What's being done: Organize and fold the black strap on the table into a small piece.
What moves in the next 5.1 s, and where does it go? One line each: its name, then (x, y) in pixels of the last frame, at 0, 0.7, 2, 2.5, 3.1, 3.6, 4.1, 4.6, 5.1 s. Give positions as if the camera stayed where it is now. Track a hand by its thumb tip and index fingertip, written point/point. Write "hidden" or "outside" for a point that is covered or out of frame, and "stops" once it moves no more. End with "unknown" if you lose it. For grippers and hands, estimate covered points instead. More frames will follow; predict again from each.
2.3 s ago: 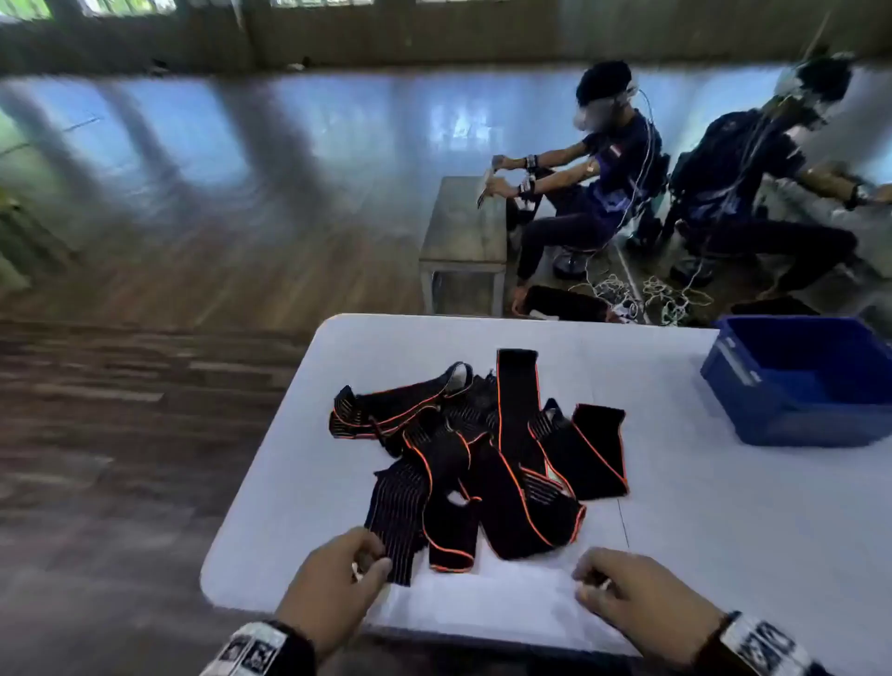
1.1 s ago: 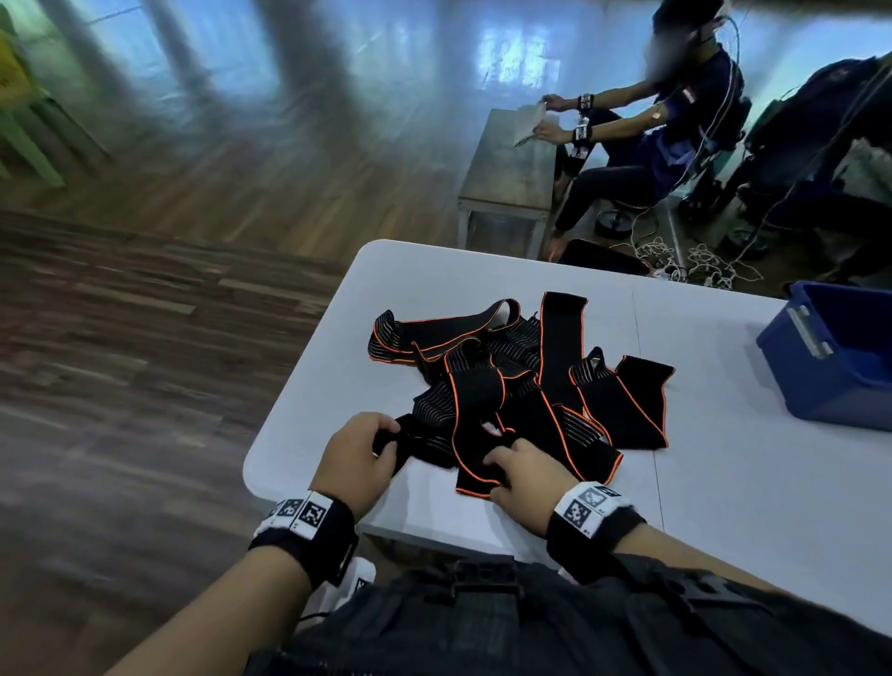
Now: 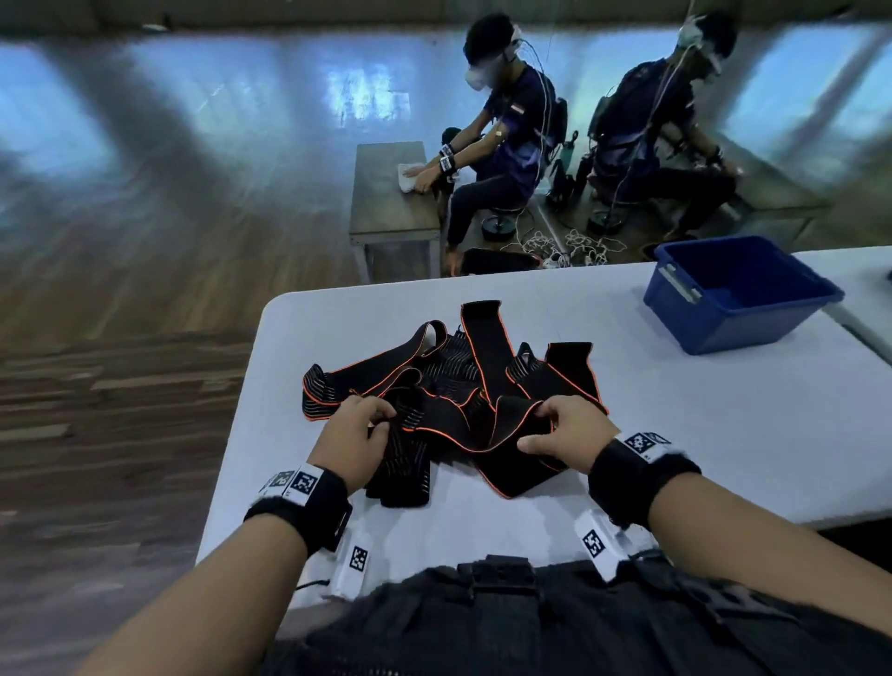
black strap with orange edges: (471, 422) (485, 402) (739, 251) (721, 231) (754, 254) (729, 327) (735, 205) (662, 365) (674, 376)
left hand: (384, 422)/(395, 415) (378, 351)/(378, 340) (751, 152)/(746, 145) (715, 157)/(745, 132) (732, 211)/(717, 177) (708, 259)/(704, 244) (717, 205)/(692, 163) (682, 441)/(662, 412) (659, 340)/(642, 348)
right hand: (522, 443)/(535, 424) (551, 411)/(551, 365) (753, 178)/(765, 171) (758, 152)/(772, 136) (785, 165)/(791, 157) (742, 266)/(730, 238) (761, 195)/(775, 147) (715, 434)/(703, 406) (704, 375)/(679, 362)

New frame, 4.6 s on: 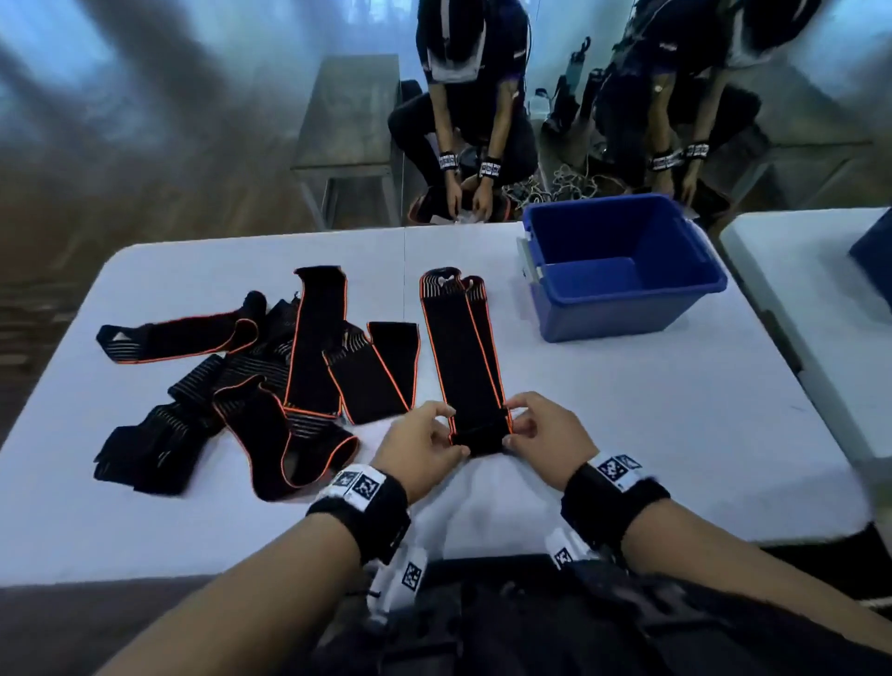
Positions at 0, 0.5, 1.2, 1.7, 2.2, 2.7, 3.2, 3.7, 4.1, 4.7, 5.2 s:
black strap with orange edges: (464, 362) (470, 377) (473, 374) (473, 373) (478, 372) (481, 372) (478, 371) (477, 372) (477, 370) (492, 387) (486, 392)
left hand: (465, 451)/(457, 416) (452, 335)/(449, 339) (436, 294)/(444, 317) (425, 427)/(435, 427) (455, 477)/(463, 442) (463, 442)/(457, 469) (468, 446)/(458, 438) (469, 479)/(465, 439) (480, 468)/(470, 429) (472, 440)/(464, 459) (469, 434)/(463, 459)
right hand: (510, 446)/(502, 413) (527, 374)/(503, 355) (501, 341)/(491, 314) (530, 420)/(521, 414) (538, 463)/(514, 434) (511, 433)/(541, 464) (506, 436)/(521, 432) (498, 445)/(499, 435) (513, 450)/(500, 427) (508, 429)/(527, 451) (512, 435)/(527, 423)

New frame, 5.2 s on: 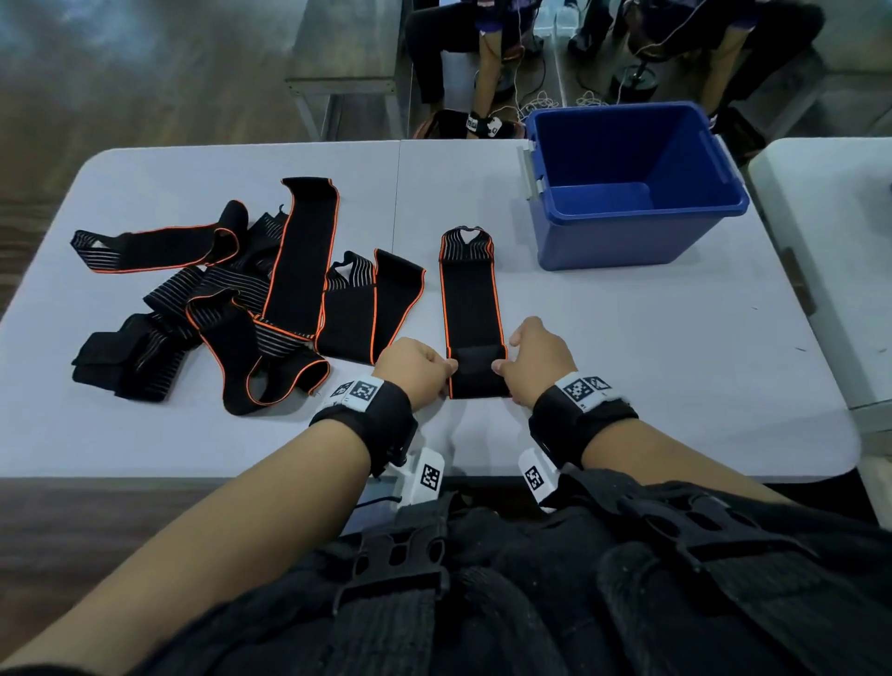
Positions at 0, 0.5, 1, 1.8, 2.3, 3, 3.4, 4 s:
black strap with orange edges: (472, 315) (475, 311) (477, 316) (478, 329) (474, 334) (498, 322) (582, 308) (585, 303)
left hand: (452, 357)/(445, 382) (432, 379)/(453, 343) (473, 351)/(457, 375) (480, 399)/(457, 334) (455, 338)/(449, 369) (476, 321)/(474, 317) (555, 320)/(556, 308) (422, 313)/(429, 307)
right hand: (496, 360)/(513, 350) (495, 354)/(498, 343) (508, 349)/(527, 376) (494, 391)/(504, 339) (489, 333)/(510, 356) (522, 330)/(524, 328) (607, 336)/(607, 317) (490, 345)/(488, 341)

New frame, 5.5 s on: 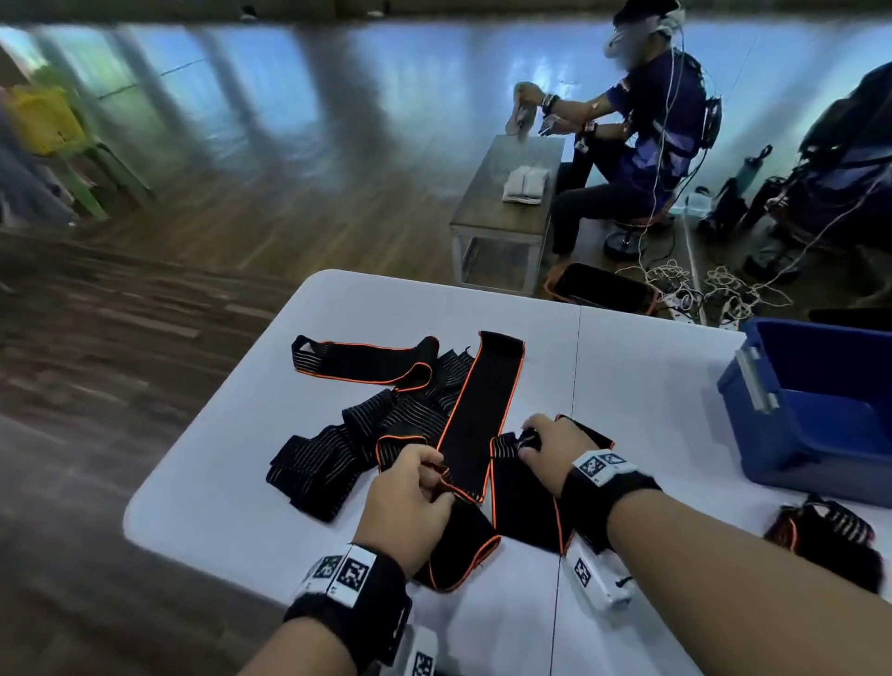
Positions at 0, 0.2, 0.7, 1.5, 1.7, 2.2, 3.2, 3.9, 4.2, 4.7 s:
black strap with orange edges: (481, 411) (480, 410) (517, 363) (668, 328) (666, 330) (633, 335) (628, 387) (668, 410) (635, 398) (597, 506)
black strap with orange edges: (534, 491) (531, 488) (580, 396) (794, 337) (821, 351) (735, 349) (693, 405) (731, 431) (669, 408) (612, 515)
left hand: (448, 497)/(447, 465) (450, 479)/(460, 472) (524, 301)/(513, 339) (755, 140)/(749, 170) (762, 142)/(763, 177) (783, 157)/(809, 170) (706, 235)/(711, 192) (700, 369)/(741, 299) (644, 341)/(664, 275) (584, 410)/(593, 367)
right hand: (524, 448)/(524, 426) (532, 435)/(539, 443) (586, 336)/(606, 327) (802, 232)/(829, 210) (810, 234)/(838, 220) (785, 245)/(818, 215) (735, 322)/(761, 235) (776, 332)/(825, 298) (644, 499)/(643, 446) (625, 632)/(617, 553)

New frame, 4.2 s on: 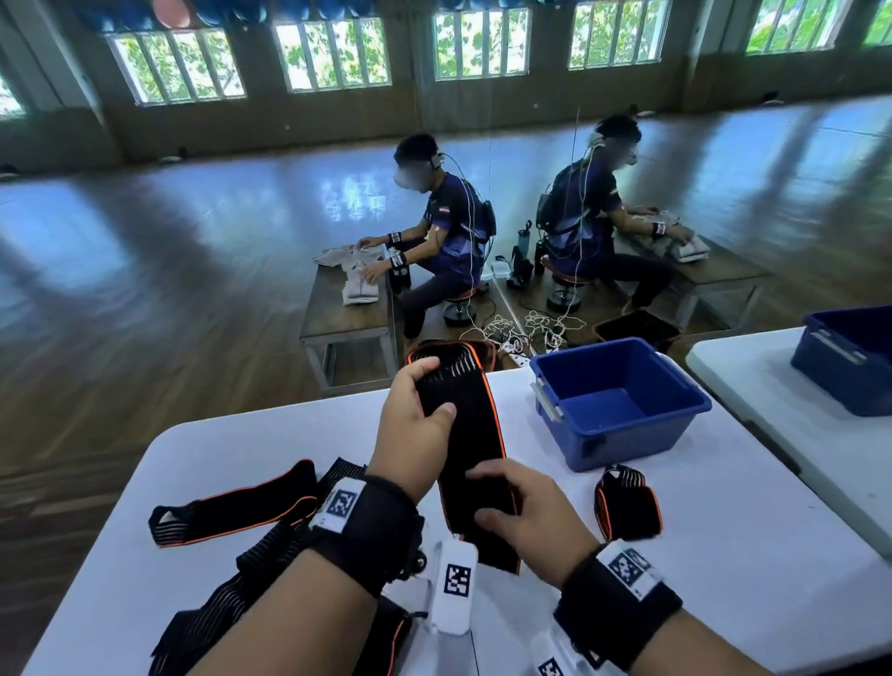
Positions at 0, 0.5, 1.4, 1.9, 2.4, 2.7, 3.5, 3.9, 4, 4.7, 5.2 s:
black strap with orange edges: (470, 446) (485, 543) (481, 548) (478, 550) (479, 544) (478, 544) (477, 541) (483, 530) (483, 528) stops
black strap with orange edges: (472, 449) (487, 546) (482, 551) (479, 553) (481, 547) (480, 547) (479, 544) (485, 533) (485, 531) stops
left hand: (444, 408)/(439, 363) (444, 470)/(441, 432) (470, 563)/(468, 566) outside/(473, 658) (465, 623)/(459, 667) (469, 626)/(451, 660) (476, 655)/(476, 614) (464, 592)/(454, 593) (465, 586)/(451, 586) (458, 606)/(468, 566) (463, 579)/(465, 586)
right hand: (483, 520)/(466, 482) (522, 637)/(498, 575) (532, 604)/(520, 605) (543, 657)/(522, 626) (518, 620)/(539, 657) (517, 628)/(538, 645) (508, 645)/(503, 618) (502, 593)/(519, 592) (501, 587)/(517, 570) (507, 614)/(503, 562) (506, 569)/(526, 596)

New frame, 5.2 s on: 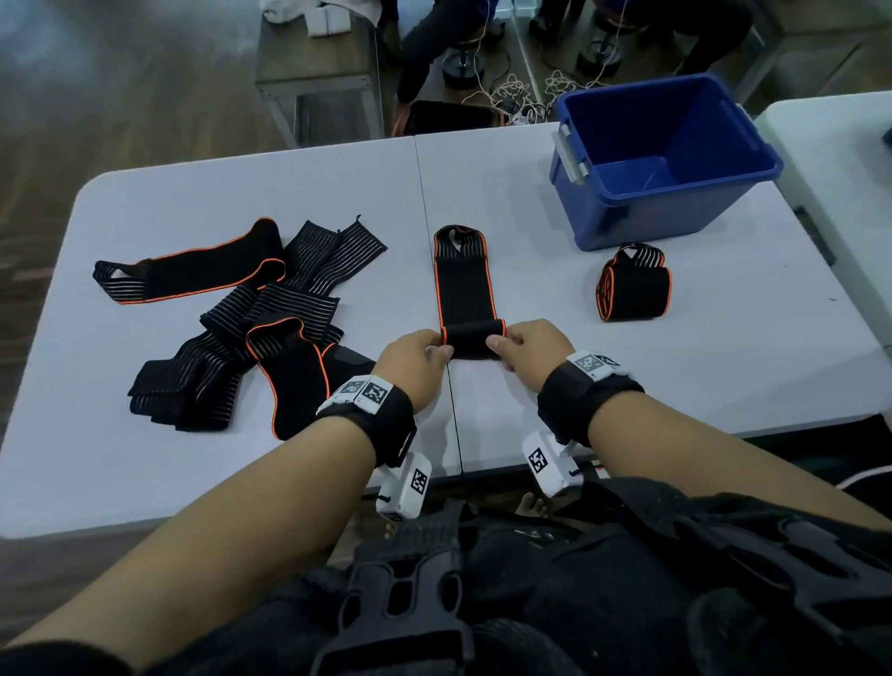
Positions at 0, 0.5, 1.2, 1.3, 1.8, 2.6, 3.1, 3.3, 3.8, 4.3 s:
black strap with orange edges: (467, 294) (467, 314) (464, 312) (465, 313) (471, 306) (486, 309) (561, 294) stops
black strap with orange edges: (468, 297) (468, 316) (465, 315) (467, 315) (472, 309) (488, 310) (563, 296) stops
black strap with orange edges: (298, 375) (298, 375) (298, 375) (298, 375) (298, 375) (298, 375) (298, 375) (298, 375) (289, 374) (325, 353)
left hand: (446, 345)/(447, 351) (448, 354)/(432, 377) (447, 375)/(441, 324) (452, 376)/(441, 324) (453, 323)/(447, 343) (462, 304)/(448, 312) (539, 303)/(521, 293) (534, 309)/(521, 296) (378, 389)/(364, 366) (326, 343)/(335, 357)
right hand: (492, 338)/(509, 363) (489, 340)/(509, 368) (487, 330)/(493, 342) (478, 343)/(488, 347) (496, 317)/(511, 344) (511, 308)/(525, 319) (591, 316)/(595, 295) (601, 303)/(609, 281) (436, 342)/(432, 336) (362, 364)/(358, 340)

